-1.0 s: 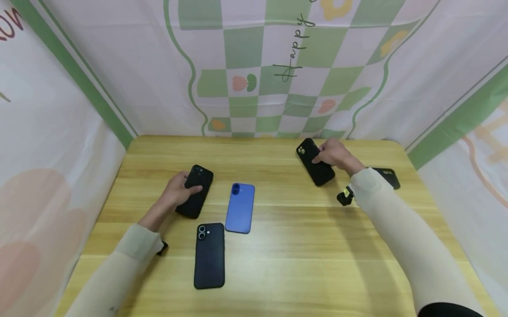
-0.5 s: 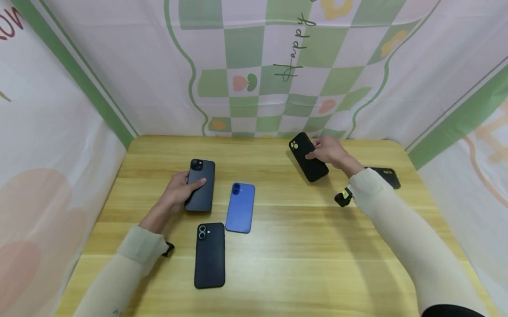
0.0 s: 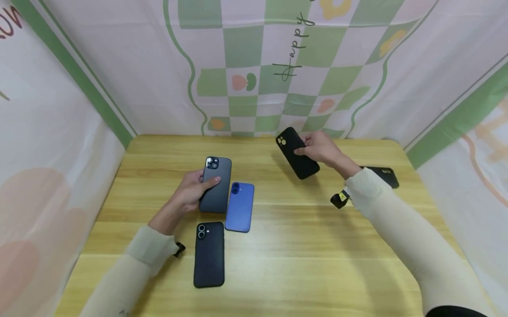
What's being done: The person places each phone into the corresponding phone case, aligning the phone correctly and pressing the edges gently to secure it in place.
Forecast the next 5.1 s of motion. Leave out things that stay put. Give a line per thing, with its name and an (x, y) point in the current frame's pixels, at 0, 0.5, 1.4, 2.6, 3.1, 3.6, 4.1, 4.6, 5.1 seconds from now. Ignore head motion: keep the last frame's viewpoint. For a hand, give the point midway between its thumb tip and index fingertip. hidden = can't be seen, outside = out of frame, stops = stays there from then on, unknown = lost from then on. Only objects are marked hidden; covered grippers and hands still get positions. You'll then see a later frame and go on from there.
dark gray phone: (215, 185) (229, 182) (244, 185) (245, 189) (246, 189) (246, 191) (246, 193) (246, 196) (249, 200)
black phone case with diagonal camera holes: (298, 153) (278, 151) (257, 151) (246, 158) (247, 157) (246, 161) (247, 164) (247, 166) (251, 168)
left hand: (230, 175) (239, 172) (253, 171) (256, 170) (258, 170) (257, 172) (258, 174) (259, 174) (263, 177)
right hand: (313, 151) (293, 147) (267, 147) (257, 154) (260, 153) (261, 159) (262, 160) (264, 164) (269, 139)

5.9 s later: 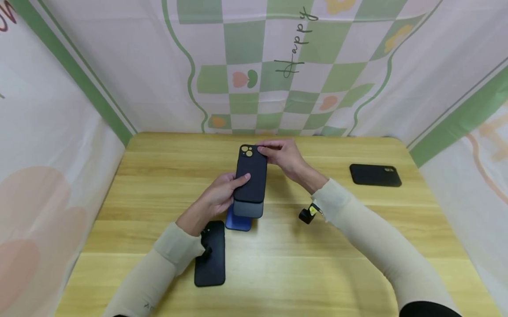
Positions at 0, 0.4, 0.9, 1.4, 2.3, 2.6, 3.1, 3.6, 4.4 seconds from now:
dark gray phone: (249, 205) (247, 188) (246, 185) (246, 185) (251, 188) (251, 191) (251, 190) (246, 183) (236, 171)
black phone case with diagonal camera holes: (251, 173) (248, 181) (246, 185) (246, 185) (251, 188) (251, 191) (251, 190) (246, 183) (236, 171)
left hand: (263, 174) (260, 173) (259, 173) (260, 174) (266, 180) (266, 182) (266, 181) (259, 173) (247, 160)
right hand: (268, 145) (264, 153) (263, 158) (264, 159) (256, 157) (253, 160) (253, 160) (257, 156) (258, 168)

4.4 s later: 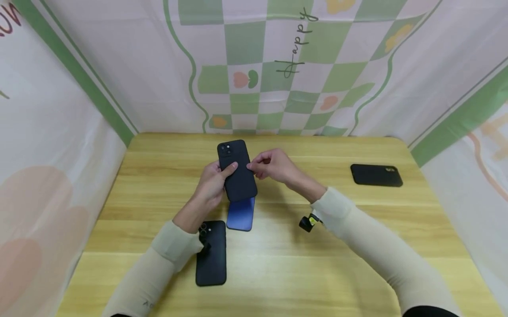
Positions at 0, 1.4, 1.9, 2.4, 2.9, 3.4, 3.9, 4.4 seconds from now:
dark gray phone: (237, 171) (235, 166) (236, 167) (240, 174) (238, 166) (235, 162) stops
black phone case with diagonal camera holes: (237, 171) (235, 166) (236, 167) (240, 174) (238, 166) (235, 162) stops
left hand: (247, 160) (245, 155) (245, 157) (245, 161) (241, 154) (235, 149) (231, 146) (236, 151)
right hand: (259, 167) (258, 182) (260, 184) (267, 187) (267, 175) (261, 177) (258, 175) (263, 173)

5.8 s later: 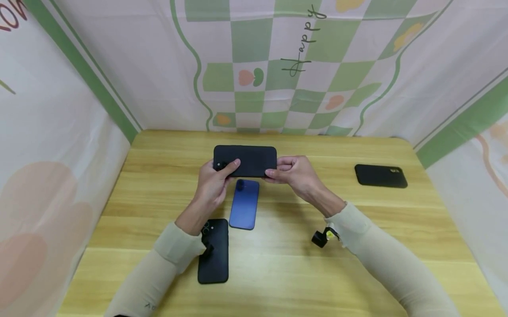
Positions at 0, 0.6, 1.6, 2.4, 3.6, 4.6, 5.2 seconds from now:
dark gray phone: (245, 161) (246, 159) (247, 156) (240, 181) (203, 184) stops
black phone case with diagonal camera holes: (245, 161) (246, 159) (247, 156) (240, 181) (203, 184) stops
left hand: (245, 157) (246, 154) (252, 160) (244, 182) (207, 181) (205, 175) (205, 170)
right hand: (278, 169) (279, 169) (274, 173) (257, 179) (224, 188) (225, 191) (235, 179)

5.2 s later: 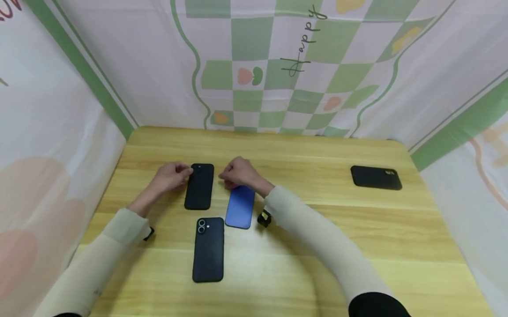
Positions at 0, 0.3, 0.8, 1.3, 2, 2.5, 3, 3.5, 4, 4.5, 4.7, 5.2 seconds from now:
blue phone: (240, 204) (240, 204) (240, 204) (242, 203) (243, 201) (243, 196) (242, 194) stops
black phone case with vertical camera holes: (376, 178) (376, 178) (376, 178) (375, 177) (360, 176) (340, 180) (329, 186) (327, 186) (326, 184) (325, 185) stops
left hand: (202, 169) (220, 170) (249, 188) (253, 195) (254, 209) (253, 205) (251, 201) (253, 200) (252, 194) (253, 192) (253, 192) (254, 185)
right hand: (232, 178) (264, 163) (346, 159) (375, 174) (362, 177) (341, 184) (329, 191) (348, 189) (339, 188) (333, 188) (332, 186) (331, 183)

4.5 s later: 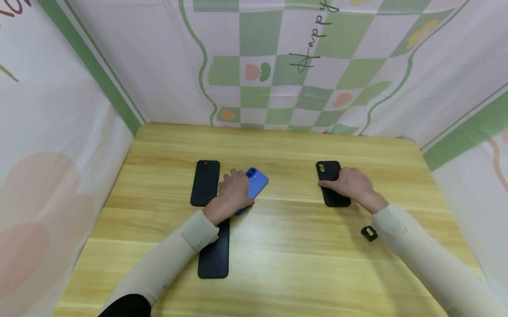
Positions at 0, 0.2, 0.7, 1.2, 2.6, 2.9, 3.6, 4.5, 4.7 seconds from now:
blue phone: (249, 190) (249, 190) (249, 189) (249, 185) (261, 179) (265, 181) stops
black phone case with vertical camera holes: (333, 184) (333, 184) (329, 186) (327, 187) (293, 148) (283, 145) (272, 146) (267, 149) (267, 151)
left hand: (259, 190) (259, 190) (260, 183) (261, 177) (273, 168) (274, 165) (269, 157) stops
right hand: (341, 187) (340, 185) (339, 182) (335, 184) (302, 145) (292, 142) (282, 142) (282, 148) (282, 151)

